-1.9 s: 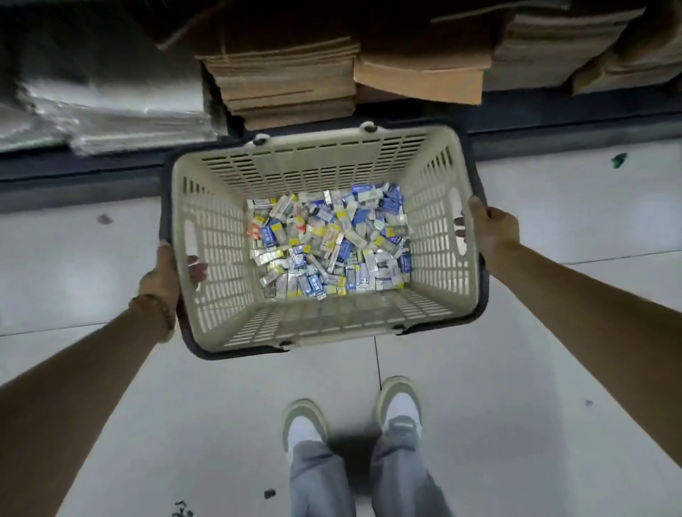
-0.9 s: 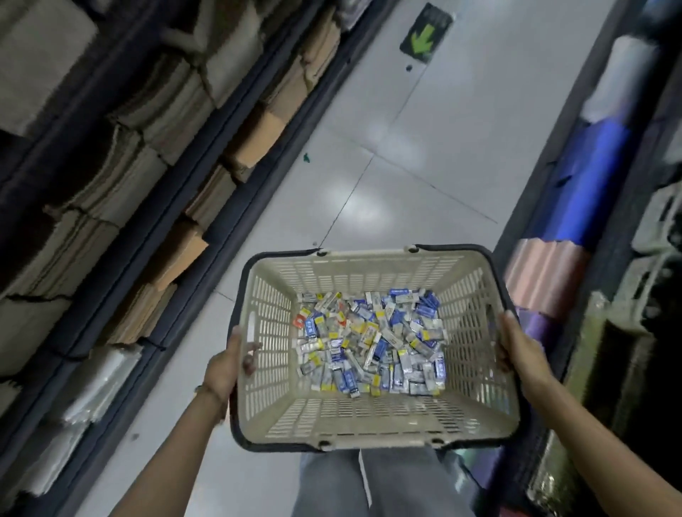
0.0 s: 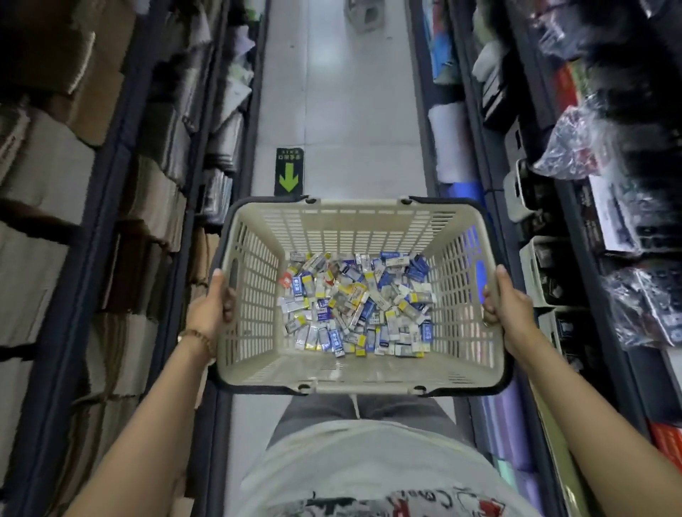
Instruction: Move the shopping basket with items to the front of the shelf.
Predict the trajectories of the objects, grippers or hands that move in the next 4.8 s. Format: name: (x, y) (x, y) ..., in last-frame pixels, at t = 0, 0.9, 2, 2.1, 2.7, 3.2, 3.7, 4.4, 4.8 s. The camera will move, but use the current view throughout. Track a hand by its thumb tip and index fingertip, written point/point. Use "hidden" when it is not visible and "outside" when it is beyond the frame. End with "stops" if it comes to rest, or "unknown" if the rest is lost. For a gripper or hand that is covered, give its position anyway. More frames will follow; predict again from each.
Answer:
beige shopping basket with erasers: (359, 297) (352, 42) outside outside outside outside outside outside outside
left hand: (221, 266)/(235, 297) (251, 15)/(262, 37) outside outside outside outside outside outside (288, 5)/(297, 4)
right hand: (497, 265)/(483, 292) (449, 15)/(439, 37) outside outside outside outside outside outside outside

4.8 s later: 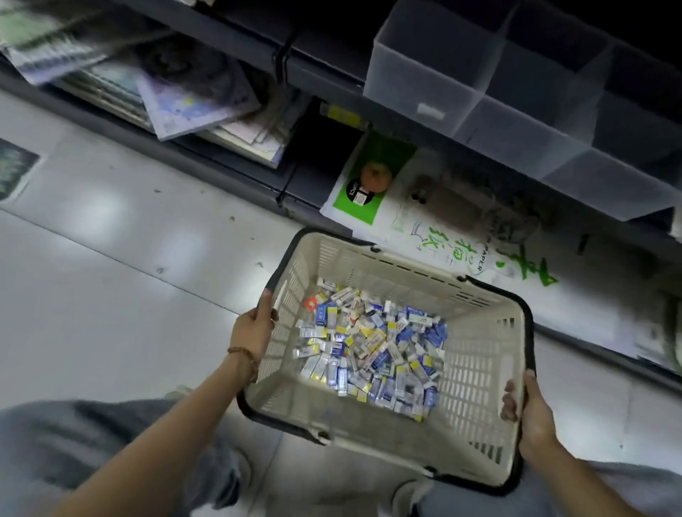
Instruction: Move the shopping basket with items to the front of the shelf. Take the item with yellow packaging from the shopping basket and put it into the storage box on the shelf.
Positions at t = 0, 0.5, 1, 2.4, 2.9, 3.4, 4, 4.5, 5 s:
beige shopping basket with erasers: (386, 357) (399, 358) (412, 383) stops
bunch of yellow-and-white erasers: hidden hidden hidden (393, 330) (369, 327) (369, 311) (447, 275) (486, 304) (507, 296)
left hand: (266, 289)/(278, 324) (272, 282)/(282, 316) (299, 286)/(297, 272) (390, 324)/(401, 338) (370, 330)/(371, 338) (369, 312)/(369, 322) (441, 266)/(451, 278) (472, 298)/(485, 305) (473, 259)/(453, 259)
right hand: (527, 369)/(509, 389) (525, 351)/(504, 369) (460, 338)/(469, 326) (404, 313)/(385, 315) (428, 338)/(432, 328) (419, 321)/(421, 317) (488, 307)/(487, 280) (506, 330)/(487, 301) (543, 319)/(518, 312)

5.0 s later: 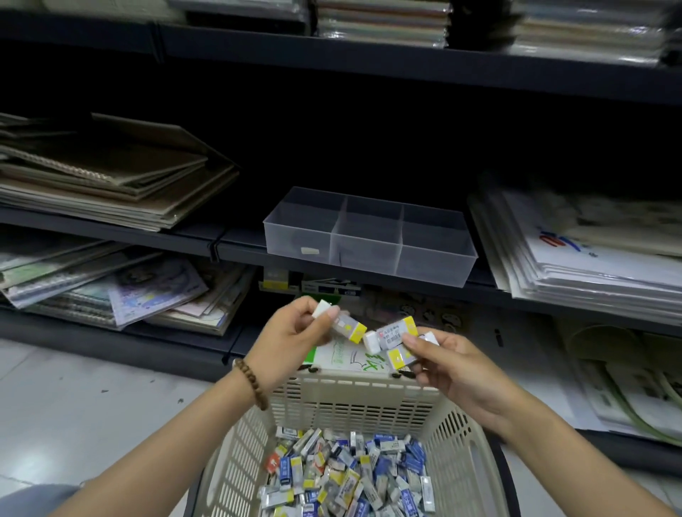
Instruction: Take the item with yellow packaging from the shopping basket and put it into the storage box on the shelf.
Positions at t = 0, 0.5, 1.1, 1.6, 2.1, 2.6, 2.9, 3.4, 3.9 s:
bunch of yellow-and-white erasers: (375, 335) (370, 335) (373, 354) (379, 352) (359, 283) (321, 194) (302, 227) (297, 232) (297, 235)
left hand: (336, 310)/(337, 324) (361, 330)/(357, 326) (366, 334)/(383, 353) (377, 350)/(377, 355) (344, 275)/(340, 290) (277, 231)/(278, 213) (282, 229)/(288, 217) stops
right hand: (401, 340)/(389, 346) (389, 349)/(379, 345) (385, 350)/(381, 340) (381, 349)/(375, 325) (360, 280)/(347, 273) (328, 195)/(324, 184) (296, 235)/(299, 219) (288, 231)/(299, 237) (291, 227)/(296, 235)

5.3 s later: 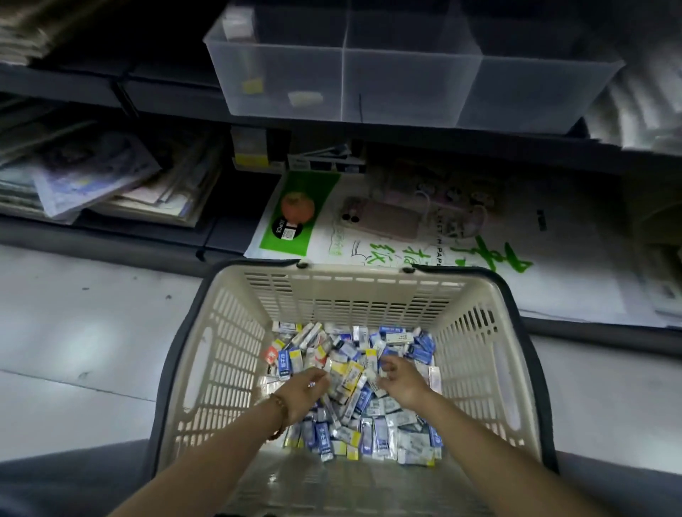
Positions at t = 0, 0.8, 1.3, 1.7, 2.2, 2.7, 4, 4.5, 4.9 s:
bunch of yellow-and-white erasers: hidden (385, 344) (320, 334) (294, 359) (287, 359) (335, 299) (370, 117) (294, 34) (279, 67)
left hand: (329, 376)/(328, 373) (321, 387)/(316, 394) (284, 344)/(290, 343) (276, 365)/(282, 356) (265, 362)/(272, 351) (292, 301)/(302, 290) (307, 58)/(308, 48) outside (197, 37)/(220, 31)
right hand: (374, 378)/(380, 359) (381, 334)/(379, 337) (336, 334)/(331, 329) (329, 385)/(329, 388) (323, 439)/(336, 445) (355, 328)/(362, 318) (382, 67)/(364, 54) outside (221, 9)/outside

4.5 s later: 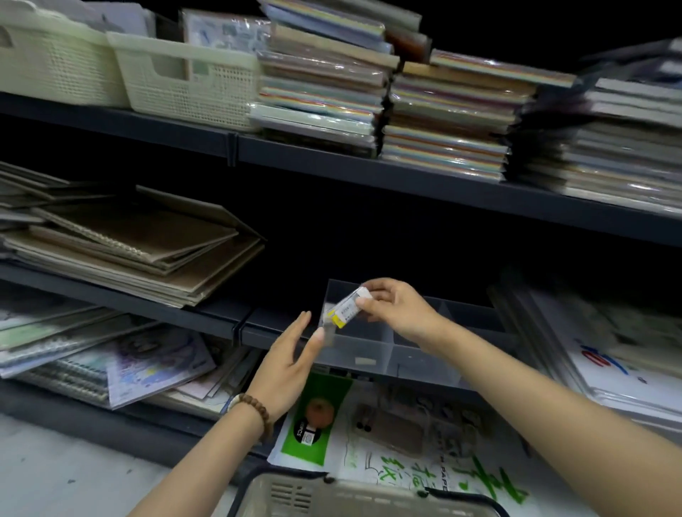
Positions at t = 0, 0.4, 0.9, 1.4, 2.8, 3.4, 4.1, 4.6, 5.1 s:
bunch of yellow-and-white erasers: (350, 307) (333, 318) (328, 333) (328, 334) hidden hidden (321, 339) stops
left hand: (322, 334)/(313, 306) (329, 344)/(323, 322) (332, 345)/(325, 323) (332, 347)/(326, 325) outside outside outside outside outside
right hand: (357, 301)/(357, 290) (329, 315)/(332, 293) (328, 325)/(336, 316) (328, 319)/(334, 323) outside outside outside outside outside

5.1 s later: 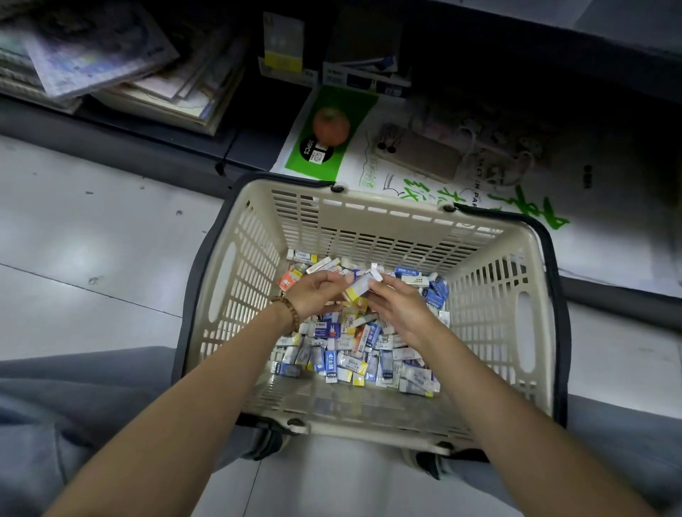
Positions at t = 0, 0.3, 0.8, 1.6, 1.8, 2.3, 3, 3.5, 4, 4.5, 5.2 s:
bunch of yellow-and-white erasers: (362, 282) (390, 297) (385, 300) (472, 133) (488, 83) outside outside outside outside stops
left hand: (352, 276)/(351, 283) (339, 279)/(333, 270) (337, 301)/(332, 295) (449, 126)/(464, 146) (514, 90)/(515, 92) (502, 40)/(482, 19) unknown
right hand: (366, 282)/(369, 274) (396, 295)/(400, 289) (390, 297)/(395, 288) (510, 117)/(479, 97) (524, 87)/(508, 53) outside outside outside outside outside (412, 323)/(412, 322)

